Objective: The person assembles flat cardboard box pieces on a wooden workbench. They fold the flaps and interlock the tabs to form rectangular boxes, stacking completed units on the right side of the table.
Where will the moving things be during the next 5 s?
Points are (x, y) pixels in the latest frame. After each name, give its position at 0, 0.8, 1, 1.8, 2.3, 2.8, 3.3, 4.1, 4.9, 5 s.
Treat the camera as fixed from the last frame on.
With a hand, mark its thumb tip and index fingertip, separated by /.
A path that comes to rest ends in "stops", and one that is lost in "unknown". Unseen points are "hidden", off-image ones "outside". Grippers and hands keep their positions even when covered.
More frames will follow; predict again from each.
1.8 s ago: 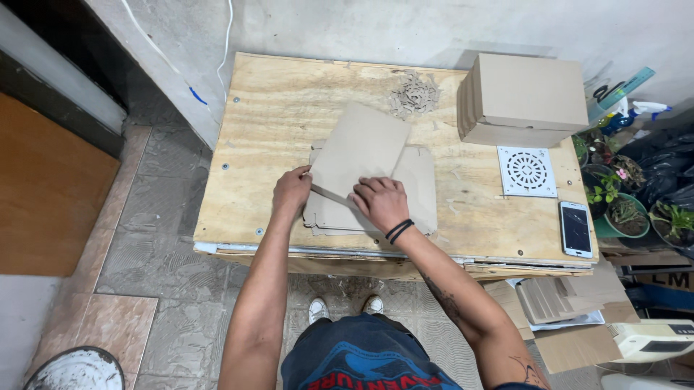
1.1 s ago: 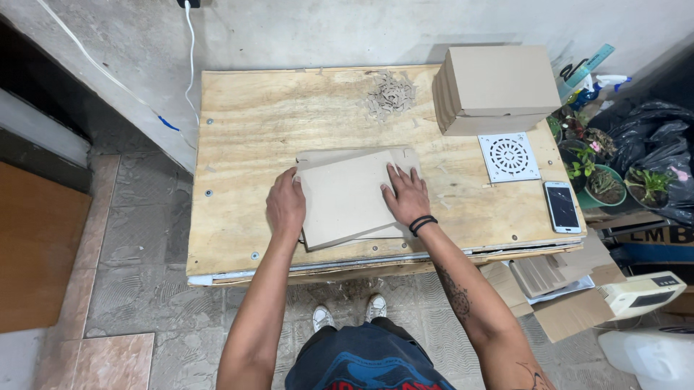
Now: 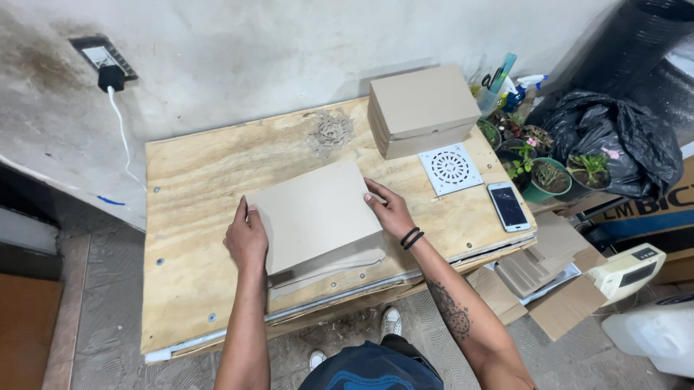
folded cardboard box: (313, 217) (427, 99) (435, 91) (429, 89) stops
flat die-cut cardboard box blank: (331, 258) (331, 258) (331, 258) (331, 258) (331, 258) (314, 231) (321, 236) stops
left hand: (251, 211)/(244, 199) (388, 116)/(371, 97) (404, 105)/(384, 86) (378, 121)/(360, 110) (272, 198)/(249, 191) (271, 231)/(261, 218) (292, 241)/(294, 225) (300, 223)/(280, 202) stops
right hand: (364, 195)/(364, 176) (480, 98)/(483, 83) (483, 90)/(490, 76) (485, 92)/(492, 78) (383, 172)/(378, 160) (349, 207)/(351, 191) (330, 204)/(328, 190) (327, 202)/(324, 188) (342, 183)/(338, 178) (347, 183)/(341, 175)

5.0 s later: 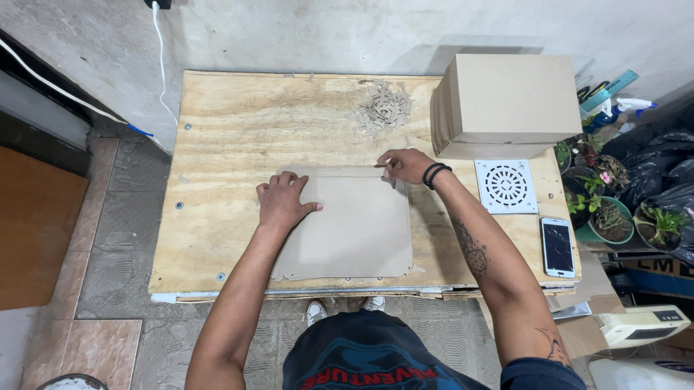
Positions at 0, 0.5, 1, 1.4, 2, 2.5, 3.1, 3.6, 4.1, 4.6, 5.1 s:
flat die-cut cardboard box blank: (343, 223) (345, 224) (346, 221) (347, 227) (345, 235) (344, 241) stops
left hand: (318, 207)/(306, 180) (318, 204)/(308, 173) (328, 180)/(330, 168) (335, 188)/(337, 177) (326, 194)/(333, 191) (323, 211)/(335, 207) (343, 220)/(344, 198) stops
right hand: (384, 174)/(381, 163) (393, 179)/(391, 172) (403, 168)/(403, 152) (358, 186)/(357, 175) (367, 192)/(359, 188) (369, 209)/(360, 202) (355, 212)/(351, 196) (361, 215)/(355, 200) (381, 213)/(382, 198) (359, 214)/(357, 200) (353, 213)/(353, 200)

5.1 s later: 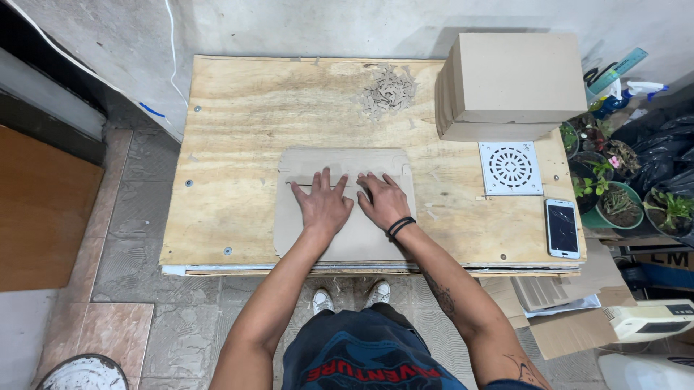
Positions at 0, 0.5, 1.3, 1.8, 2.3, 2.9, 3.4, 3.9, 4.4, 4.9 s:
left hand: (342, 198)/(345, 178) (304, 198)/(302, 179) (352, 202)/(352, 180) (352, 203)/(353, 178) (321, 200)/(321, 178) (351, 196)/(344, 169) (353, 202)/(349, 176) (353, 202)/(350, 177) (353, 203)/(350, 177) (348, 200)/(346, 174)
right hand: (358, 193)/(357, 180) (358, 193)/(358, 181) (380, 195)/(381, 183) (362, 196)/(361, 183) (364, 192)/(362, 178) (362, 192)/(362, 178) (381, 184)/(385, 179) (366, 192)/(363, 177) (390, 187)/(397, 181) (373, 178)/(369, 175)

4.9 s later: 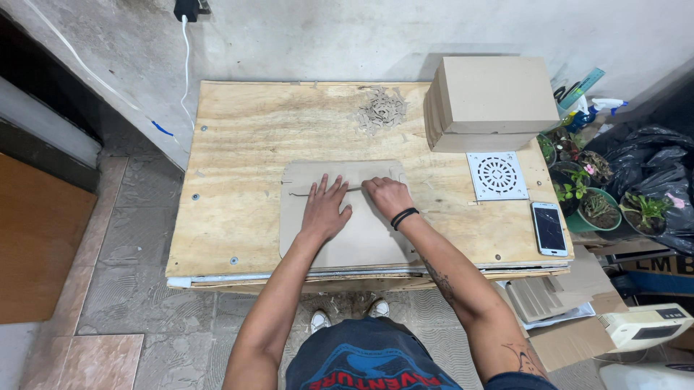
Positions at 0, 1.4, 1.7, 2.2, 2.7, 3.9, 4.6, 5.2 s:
flat die-cut cardboard box blank: (349, 225) (349, 238) (345, 238) (346, 244) stops
left hand: (350, 207)/(347, 183) (337, 180)/(337, 173) (331, 183)/(336, 173) (325, 186)/(336, 183) (324, 200)/(331, 201) (341, 202)/(344, 195) (347, 207)/(343, 194) (348, 207)/(342, 190)
right hand: (372, 188)/(367, 185) (365, 185)/(361, 173) (364, 186)/(359, 176) (375, 186)/(363, 182) (378, 201)/(365, 197) (373, 200)/(366, 193) (371, 202)/(375, 187) (361, 206)/(358, 192)

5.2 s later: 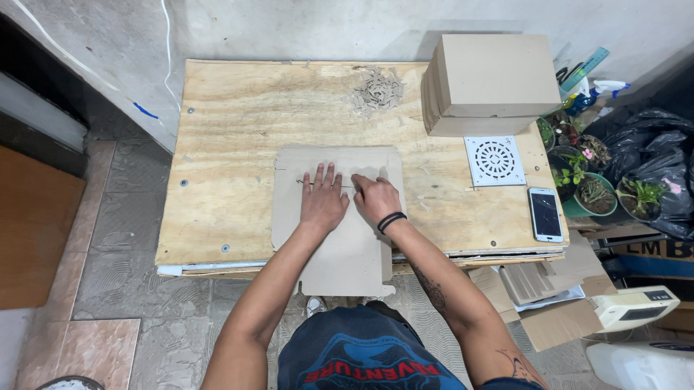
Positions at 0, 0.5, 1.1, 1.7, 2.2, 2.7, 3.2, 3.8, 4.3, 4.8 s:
flat die-cut cardboard box blank: (344, 236) (339, 235) (346, 239) (346, 240) (346, 239) (343, 235) (343, 216) (347, 205) (351, 210) (349, 210)
left hand: (345, 194)/(339, 176) (311, 192)/(306, 176) (354, 199)/(349, 176) (350, 198)/(347, 175) (351, 196)/(346, 176) (340, 200)/(329, 174) (304, 195)/(292, 181) (319, 169)/(319, 156) (333, 172)/(336, 164) (332, 173)/(338, 167)
right hand: (358, 192)/(355, 177) (361, 193)/(356, 178) (359, 195)/(354, 183) (355, 198)/(353, 180) (357, 194)/(352, 180) (360, 183)/(353, 180) (394, 162)/(385, 159) (416, 195)/(413, 201) (379, 172)/(377, 161) (369, 177)/(367, 165)

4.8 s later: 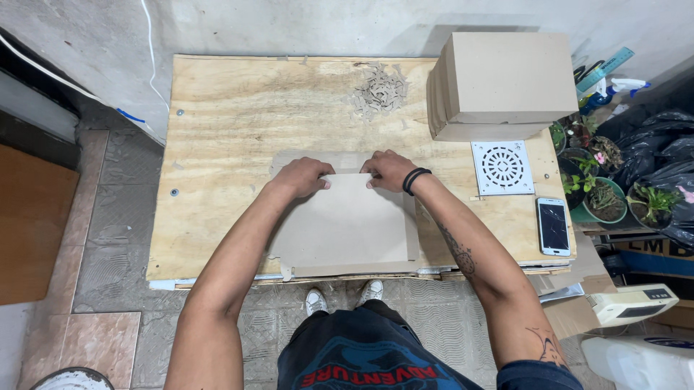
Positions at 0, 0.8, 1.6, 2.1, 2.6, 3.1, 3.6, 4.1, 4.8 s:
left hand: (327, 184)/(334, 177) (327, 190)/(329, 184) (313, 210)/(330, 198) (328, 209)/(334, 193) (339, 205)/(343, 193) (346, 207)/(340, 198) (369, 213)/(366, 193) (374, 215)/(374, 196) (326, 198)/(329, 187)
right hand: (366, 186)/(365, 174) (370, 192)/(366, 184) (375, 208)/(366, 201) (361, 200)/(357, 192) (357, 200)/(357, 193) (377, 212)/(376, 195) (388, 203)/(384, 188) (395, 196)/(390, 185) (366, 209)/(361, 192)

